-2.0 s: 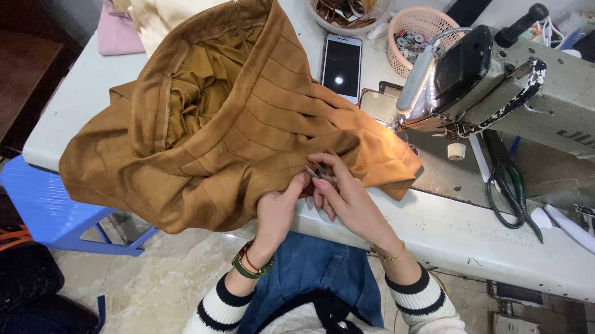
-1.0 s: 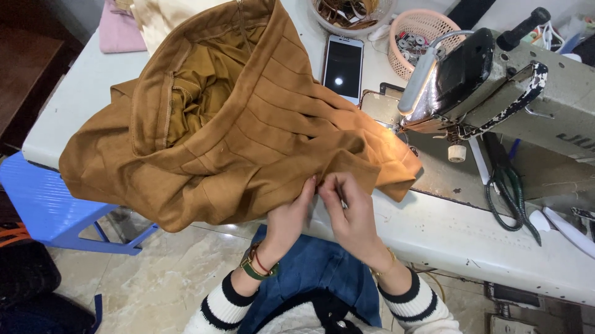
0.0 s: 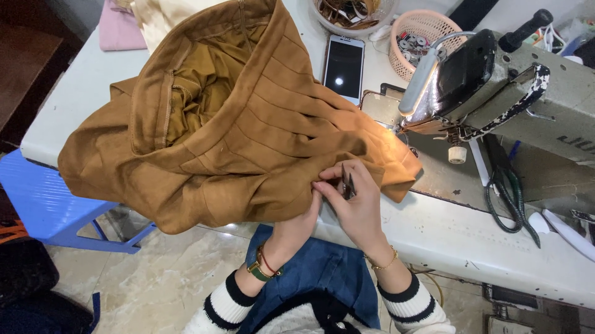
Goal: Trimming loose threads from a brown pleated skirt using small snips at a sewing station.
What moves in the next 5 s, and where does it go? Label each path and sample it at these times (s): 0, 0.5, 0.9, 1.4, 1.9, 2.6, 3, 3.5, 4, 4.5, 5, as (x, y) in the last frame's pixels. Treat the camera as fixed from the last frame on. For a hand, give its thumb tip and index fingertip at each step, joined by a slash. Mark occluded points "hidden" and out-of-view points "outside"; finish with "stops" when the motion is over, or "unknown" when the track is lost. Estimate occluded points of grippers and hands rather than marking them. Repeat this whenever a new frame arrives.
small metal thread snips: (348, 183) (343, 193) (351, 188) (357, 197) (357, 193) (359, 184) (338, 247) (340, 194) (342, 222) (335, 169) (336, 184)
left hand: (328, 190)/(308, 171) (334, 190)/(315, 170) (335, 195)/(317, 172) (345, 186)/(328, 164) (334, 198)/(319, 175) (325, 190)/(306, 160) (316, 189)/(316, 166) (336, 218)/(329, 192) (296, 223)/(300, 213) (298, 188)/(311, 197) (304, 170)/(305, 171)
right hand: (317, 181)/(323, 177) (331, 180)/(332, 184) (315, 190)/(325, 172) (340, 181)/(339, 181) (325, 184)/(327, 177) (347, 166)/(345, 173) (314, 237)/(325, 248) (325, 195)/(331, 165) (342, 218)/(329, 213) (317, 171)/(328, 143) (331, 187)/(328, 166)

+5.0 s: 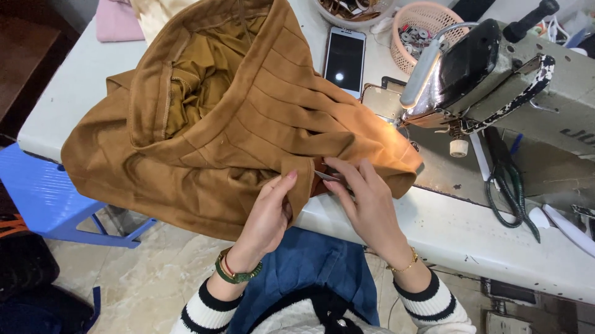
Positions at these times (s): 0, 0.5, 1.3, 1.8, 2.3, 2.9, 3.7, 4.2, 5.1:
small metal thread snips: (335, 178) (331, 177) (329, 179) (327, 177) (341, 187) (349, 203) (333, 186) (339, 180) (351, 210)
left hand: (302, 164)/(304, 165) (302, 166)/(310, 167) (302, 166)/(305, 166) (301, 167)/(304, 169) (303, 169)/(305, 172) (303, 155)/(303, 159) (315, 153)/(317, 157) (313, 143)/(315, 151) (323, 154)/(305, 171)
right hand: (330, 181)/(327, 160) (326, 181)/(323, 161) (324, 181)/(320, 164) (326, 182)/(320, 165) (317, 182)/(323, 162) (330, 196)/(329, 202) (322, 168)/(324, 168) (325, 166)/(324, 172) (332, 205)/(324, 208)

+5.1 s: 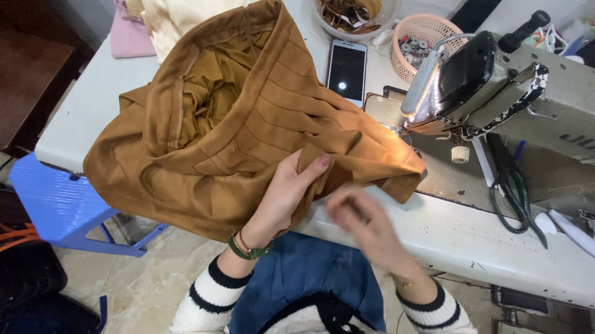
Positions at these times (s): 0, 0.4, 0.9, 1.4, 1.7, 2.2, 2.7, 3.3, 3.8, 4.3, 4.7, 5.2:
small metal thread snips: (355, 212) (343, 192) (371, 186) (374, 225) (356, 209) (331, 185) (341, 183) (352, 198) (345, 191) (379, 218) (378, 196) (364, 201)
left hand: (327, 157)/(310, 174) (330, 223)/(317, 225) (231, 204)/(228, 195) (295, 180)/(295, 173) (307, 182)/(300, 173) (305, 189)/(307, 181) (306, 187)/(310, 181) (320, 186)/(319, 175) (311, 186)/(305, 175) (314, 186)/(310, 169) (356, 247)/(343, 220) (305, 225)/(303, 225)
right hand: (337, 206)/(329, 210) (322, 203)/(322, 198) (342, 188)/(340, 183) (351, 198)/(353, 203) (357, 183)/(352, 183) (326, 187)/(330, 165) (334, 184)/(344, 157) (328, 183)/(330, 184) (336, 172)/(336, 178) (356, 216)/(360, 210) (373, 189)/(357, 176) (369, 176)/(356, 182)

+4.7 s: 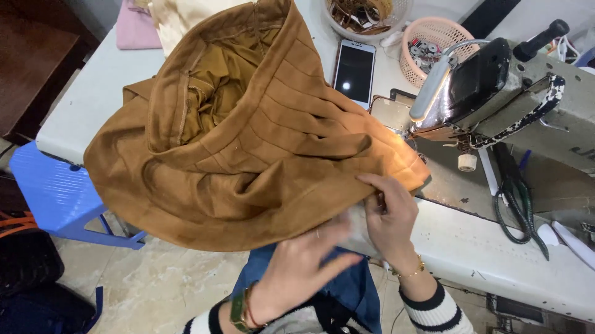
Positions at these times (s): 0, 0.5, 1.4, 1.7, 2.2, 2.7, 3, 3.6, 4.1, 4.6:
small metal thread snips: (381, 201) (367, 206) (351, 178) (350, 179) (350, 177) (349, 177) (363, 179) (357, 191) (355, 194) (352, 194)
left hand: (357, 253)/(344, 224) (307, 228)/(304, 228) (316, 175)/(328, 182) (317, 176)/(330, 183) (317, 178)/(330, 181) (319, 180)/(332, 181) (320, 180)/(333, 181) (318, 180)/(330, 185) (318, 172)/(329, 179) (326, 164)/(330, 165)
right hand: (376, 194)/(360, 180) (374, 181)/(360, 187) (347, 184)/(349, 165) (345, 184)/(346, 167) (346, 181)/(346, 165) (347, 181)/(345, 167) (352, 179)/(359, 156) (343, 181)/(341, 184) (332, 186)/(335, 168) (344, 175)/(346, 177)

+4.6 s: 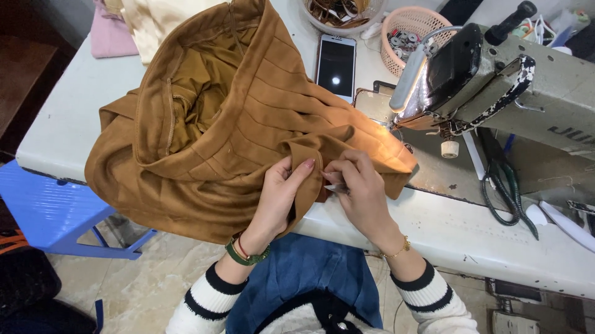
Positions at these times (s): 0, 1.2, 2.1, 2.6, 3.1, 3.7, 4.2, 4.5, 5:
small metal thread snips: (337, 187) (336, 163) (364, 150) (376, 214) (364, 199) (351, 182) (338, 196) (366, 210) (347, 204)
left hand: (311, 159)/(315, 160) (329, 188)/(323, 169) (271, 227)/(269, 212) (308, 190)/(322, 198) (314, 184)/(310, 172) (313, 194)/(312, 186) (315, 193)/(315, 181) (313, 195)/(315, 186) (318, 195)/(319, 182)
right hand: (329, 169)/(331, 171) (322, 162)/(310, 139) (335, 142)/(335, 112) (340, 204)/(347, 193) (364, 199)/(356, 169) (345, 183)/(330, 156) (338, 202)/(323, 182) (360, 188)/(351, 163) (328, 186)/(325, 186)

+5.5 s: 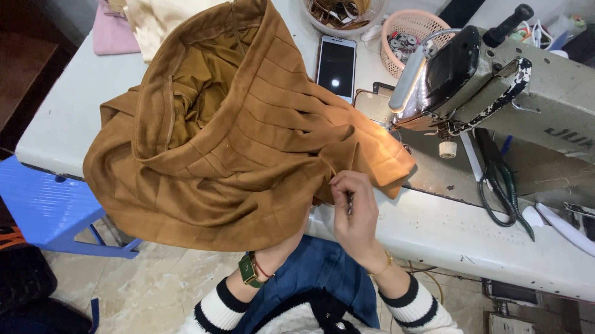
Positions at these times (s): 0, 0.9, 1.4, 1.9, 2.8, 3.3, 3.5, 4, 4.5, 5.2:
brown pleated skirt: (232, 131) (233, 137) (230, 136) (229, 138) (240, 154) (243, 138) stops
small metal thread snips: (350, 203) (347, 233) (355, 265) (365, 205) (333, 138) (347, 172) (340, 172) (337, 178) (334, 184) (332, 185)
left hand: (293, 226)/(292, 209) (271, 254)/(275, 236) (315, 214)/(322, 213) (334, 253)/(325, 227) (328, 287)/(325, 285) (311, 175)/(317, 167) (312, 179)/(318, 167) (306, 203)/(315, 197) (305, 210)/(314, 204) (307, 207)/(317, 201)
right hand: (340, 185)/(335, 192) (335, 215)/(342, 226) (339, 282)/(343, 279) (351, 197)/(341, 191) (329, 132)/(340, 137) (345, 174)/(351, 154) (332, 177)/(334, 156) (329, 183)/(328, 162) (327, 186)/(322, 170) (326, 190)/(321, 172)

